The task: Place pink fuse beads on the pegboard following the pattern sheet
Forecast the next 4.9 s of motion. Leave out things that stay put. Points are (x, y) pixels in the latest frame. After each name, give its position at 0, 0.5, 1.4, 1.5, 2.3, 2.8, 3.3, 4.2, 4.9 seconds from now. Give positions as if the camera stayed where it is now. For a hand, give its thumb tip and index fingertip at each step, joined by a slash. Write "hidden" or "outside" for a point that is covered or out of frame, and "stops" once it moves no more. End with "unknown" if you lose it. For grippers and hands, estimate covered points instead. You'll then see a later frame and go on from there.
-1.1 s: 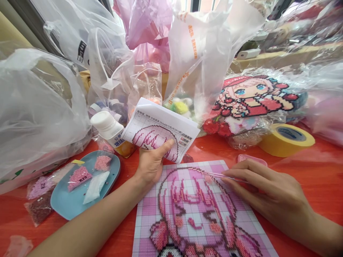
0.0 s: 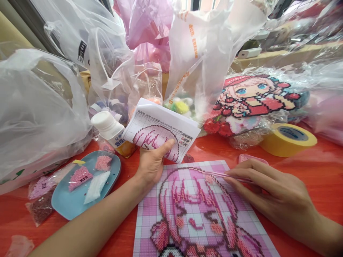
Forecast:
folded paper pattern sheet: (161, 131) (162, 131) (161, 131) (161, 131) (159, 130) (159, 129) (169, 132) (184, 140) (175, 134)
pink tweezers: (232, 177) (233, 177) (233, 176) (233, 177) (235, 176) (235, 175) (240, 174) (237, 165) (239, 170)
left hand: (175, 139)/(159, 125) (175, 140)/(159, 127) (176, 139)/(158, 123) (176, 138)/(157, 122) (176, 136)/(155, 122) (176, 136)/(155, 122) (182, 140)/(165, 124) (196, 156)/(187, 133) (187, 146)/(177, 129)
right hand: (232, 180)/(227, 179) (231, 179)/(227, 178) (232, 178)/(229, 178) (231, 178)/(229, 178) (232, 178)/(230, 178) (231, 179)/(230, 179) (235, 176)/(235, 177) (230, 165)/(229, 171) (231, 171)/(233, 175)

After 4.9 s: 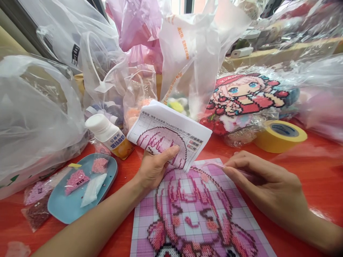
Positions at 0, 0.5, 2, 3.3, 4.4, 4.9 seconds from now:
folded paper pattern sheet: (169, 135) (165, 135) (160, 134) stops
left hand: (181, 146)/(172, 130) (179, 145)/(169, 130) (173, 142)/(161, 130) (174, 142)/(162, 130) (175, 143)/(165, 131) (174, 142)/(165, 132)
right hand: (224, 169)/(226, 173) (226, 174)/(229, 177) (225, 172)/(235, 179) (222, 174)/(230, 179) stops

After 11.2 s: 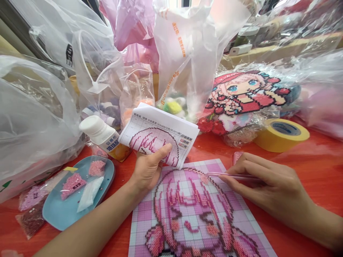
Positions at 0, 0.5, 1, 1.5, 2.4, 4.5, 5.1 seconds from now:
folded paper pattern sheet: (159, 135) (159, 135) (160, 136) (160, 135) (156, 133) (102, 251) (98, 248)

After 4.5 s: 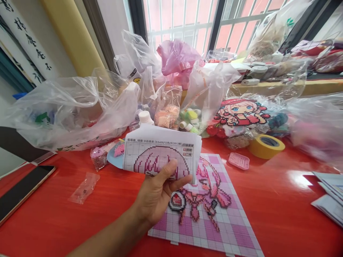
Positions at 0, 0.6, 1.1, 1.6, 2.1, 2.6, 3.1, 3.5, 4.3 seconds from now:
folded paper pattern sheet: (162, 154) (159, 155) (166, 159) (182, 168) (159, 151) (162, 152) (165, 154) (165, 155) (167, 157)
pink tweezers: hidden hidden (238, 163) (237, 167) (244, 149) (236, 159) (230, 160) (224, 169) (210, 177)
left hand: (179, 161)/(171, 158) (176, 161)/(169, 159) (184, 168)/(178, 159) (204, 184)/(201, 180) (179, 161)/(172, 162) (181, 163)/(173, 158) (186, 165)/(176, 155) (185, 166)/(174, 154) (186, 168)/(173, 153)

